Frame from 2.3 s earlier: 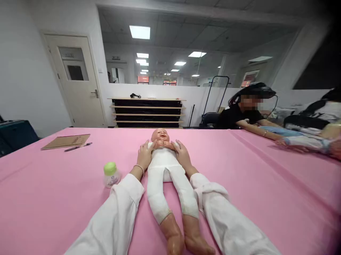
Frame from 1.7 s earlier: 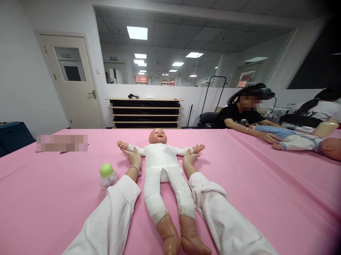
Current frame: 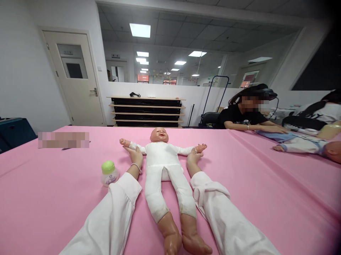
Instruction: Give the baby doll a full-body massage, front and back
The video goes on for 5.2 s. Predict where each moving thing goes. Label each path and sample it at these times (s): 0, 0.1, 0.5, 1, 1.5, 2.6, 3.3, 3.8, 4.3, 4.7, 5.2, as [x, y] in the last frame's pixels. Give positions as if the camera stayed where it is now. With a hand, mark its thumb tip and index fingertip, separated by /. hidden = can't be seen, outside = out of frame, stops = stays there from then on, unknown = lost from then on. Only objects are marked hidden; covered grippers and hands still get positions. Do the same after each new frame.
right hand: [194, 148]/[199, 148] [193, 148]/[199, 148] [193, 147]/[198, 145] [185, 145]/[191, 138] [174, 148]/[168, 141] [181, 145]/[185, 138] [177, 147]/[179, 139] unknown

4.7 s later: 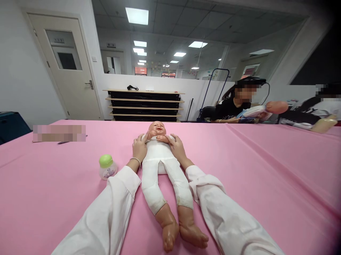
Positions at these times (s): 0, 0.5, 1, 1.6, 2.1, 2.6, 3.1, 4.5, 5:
left hand: [143, 143]/[147, 131] [142, 141]/[140, 129] [132, 139]/[118, 139] [142, 143]/[142, 130] [142, 143]/[145, 132] [136, 142]/[125, 134] [138, 140]/[130, 131] [133, 142]/[120, 140] [133, 141]/[121, 139]
right hand: [170, 142]/[165, 136] [174, 142]/[176, 133] [191, 141]/[197, 141] [173, 142]/[170, 134] [173, 142]/[174, 133] [190, 142]/[194, 142] [181, 141]/[186, 133] [190, 143]/[195, 144] [190, 143]/[194, 144]

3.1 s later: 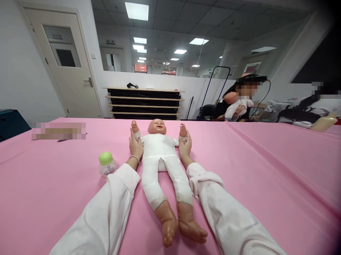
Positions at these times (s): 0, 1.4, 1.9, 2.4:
left hand: [139, 138]/[130, 128] [134, 140]/[120, 137] stops
right hand: [181, 139]/[186, 131] [191, 141]/[195, 142] stops

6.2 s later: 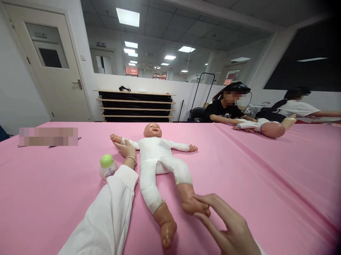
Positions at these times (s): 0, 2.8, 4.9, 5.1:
right hand: [198, 209]/[194, 199] [182, 151]/[185, 151] [204, 203]/[203, 202] [193, 173]/[194, 171]

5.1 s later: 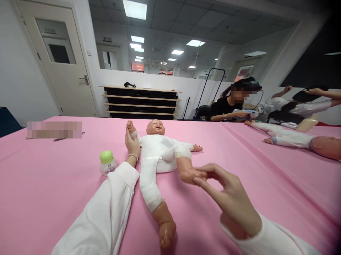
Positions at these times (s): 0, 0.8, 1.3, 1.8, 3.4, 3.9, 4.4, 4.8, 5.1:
left hand: [135, 135]/[127, 127] [144, 139]/[148, 129] [131, 137]/[121, 132] [128, 141]/[115, 139] [154, 226]/[159, 232] unknown
right hand: [195, 177]/[197, 174] [173, 148]/[176, 147] [197, 213]/[196, 208] [191, 243]/[188, 231] [184, 141]/[183, 136] [189, 142]/[196, 141] unknown

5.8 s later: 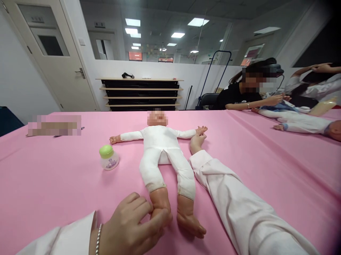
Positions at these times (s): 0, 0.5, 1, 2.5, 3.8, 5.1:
left hand: [158, 219]/[167, 214] [164, 234]/[173, 236] [164, 225]/[169, 222] [159, 219]/[170, 215] [165, 237]/[175, 227] [140, 168]/[139, 155]
right hand: [203, 131]/[201, 129] [201, 130]/[200, 130] [197, 123]/[199, 121] [200, 127]/[200, 128] [198, 128]/[199, 129] [165, 135]/[160, 130]

